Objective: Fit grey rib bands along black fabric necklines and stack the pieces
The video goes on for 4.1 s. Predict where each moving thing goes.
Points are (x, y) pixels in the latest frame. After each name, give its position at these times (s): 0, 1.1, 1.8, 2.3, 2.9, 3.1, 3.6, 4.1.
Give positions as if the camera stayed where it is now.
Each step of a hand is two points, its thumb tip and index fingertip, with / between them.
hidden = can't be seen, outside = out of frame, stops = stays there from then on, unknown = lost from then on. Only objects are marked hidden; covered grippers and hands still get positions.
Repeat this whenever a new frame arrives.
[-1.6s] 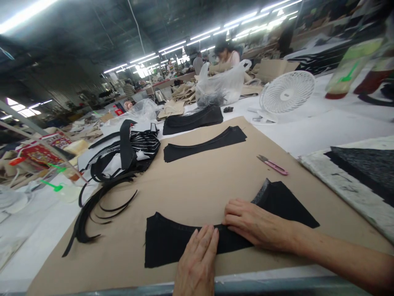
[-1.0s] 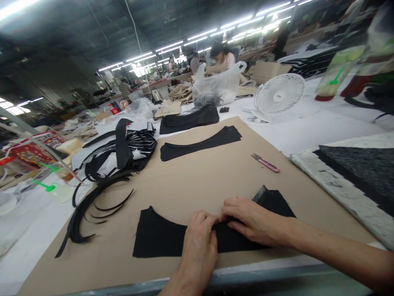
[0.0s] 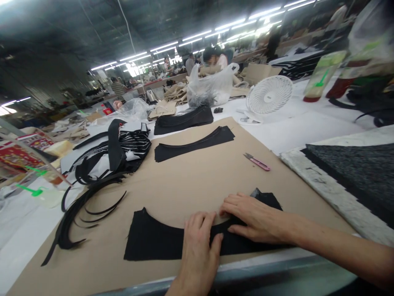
left hand: (213, 233)/(218, 216) (227, 236)/(237, 221) (237, 225)/(250, 219) (241, 229)/(253, 221) (243, 227)/(247, 209) (245, 224)/(256, 211) (251, 234)/(257, 215) (250, 220)/(263, 208)
right hand: (231, 228)/(226, 221) (245, 221)/(240, 219) (258, 217)/(251, 213) (257, 217)/(255, 216) (262, 215)/(256, 210) (263, 214)/(259, 210) (271, 213)/(260, 215) (272, 211)/(263, 208)

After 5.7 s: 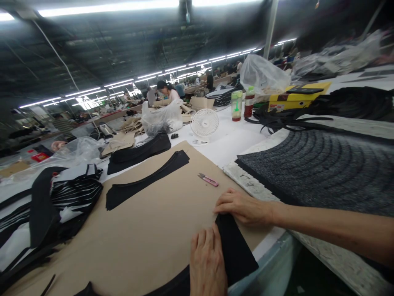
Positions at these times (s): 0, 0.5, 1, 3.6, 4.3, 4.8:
black curved fabric piece: (180, 284) (181, 283) (177, 289) outside outside outside
left hand: (211, 250)/(218, 225) (213, 249)/(216, 225) (214, 249)/(217, 225) outside/(91, 287) outside/(74, 289) outside/(153, 289)
right hand: (229, 210)/(214, 215) (233, 220)/(216, 219) (236, 218)/(216, 214) (218, 252)/(202, 242) (201, 262)/(187, 253) outside

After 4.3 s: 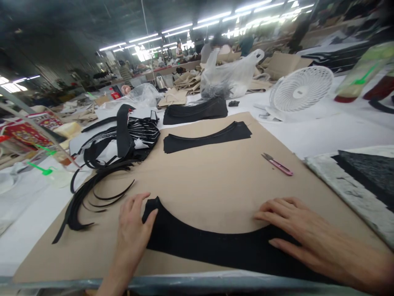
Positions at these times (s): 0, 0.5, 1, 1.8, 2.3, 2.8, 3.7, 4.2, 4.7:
black curved fabric piece: (225, 248) (215, 247) (214, 250) (213, 250) (214, 249) (207, 196) (202, 137) (265, 136) (265, 136)
left hand: (156, 208)/(153, 196) (203, 248)/(213, 230) (201, 249)/(214, 228) (194, 245)/(205, 234) (159, 220)/(152, 207) (165, 177)/(165, 171) (185, 144)/(187, 141) (252, 163)/(248, 162) unknown
right hand: (269, 239)/(254, 223) (233, 253)/(218, 239) (236, 253)/(219, 242) (250, 259)/(223, 252) (237, 246)/(229, 228) (250, 180)/(247, 185) (228, 131)/(223, 132) outside unknown

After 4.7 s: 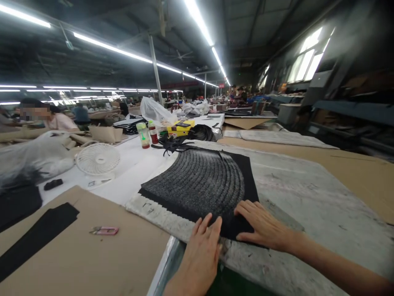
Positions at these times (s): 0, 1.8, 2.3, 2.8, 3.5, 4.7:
black curved fabric piece: (237, 214) hidden hidden (229, 80) hidden hidden
left hand: (213, 246)/(222, 221) (233, 229)/(227, 220) (234, 223)/(231, 217) (198, 215)/(194, 202) unknown

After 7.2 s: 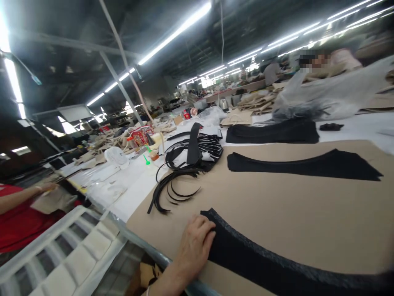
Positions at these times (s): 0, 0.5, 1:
black curved fabric piece: (268, 270) (249, 256) (249, 256)
thin dark curved rib band: (184, 196) (189, 189) (214, 194)
left hand: (211, 228)/(215, 226) (199, 189)/(195, 185) (219, 195)/(224, 200)

